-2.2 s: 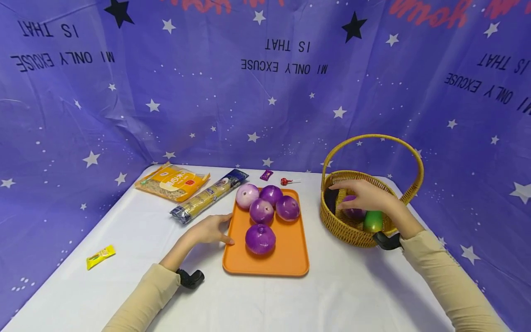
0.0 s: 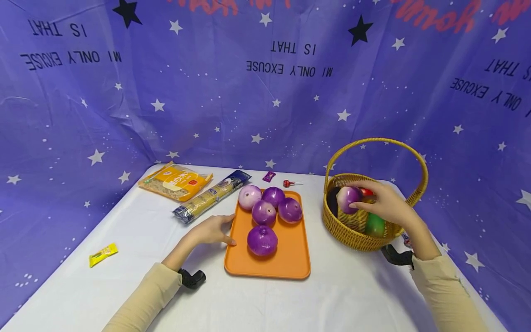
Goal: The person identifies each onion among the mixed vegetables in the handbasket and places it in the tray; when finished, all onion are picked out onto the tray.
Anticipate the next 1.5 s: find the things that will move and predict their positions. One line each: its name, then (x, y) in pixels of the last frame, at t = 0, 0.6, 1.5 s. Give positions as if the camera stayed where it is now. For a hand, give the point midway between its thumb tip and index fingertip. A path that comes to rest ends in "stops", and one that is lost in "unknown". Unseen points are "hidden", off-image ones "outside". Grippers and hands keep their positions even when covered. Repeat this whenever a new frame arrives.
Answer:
purple onion: (348, 199) (313, 224) (290, 232)
right hand: (349, 196) (313, 222) (285, 231)

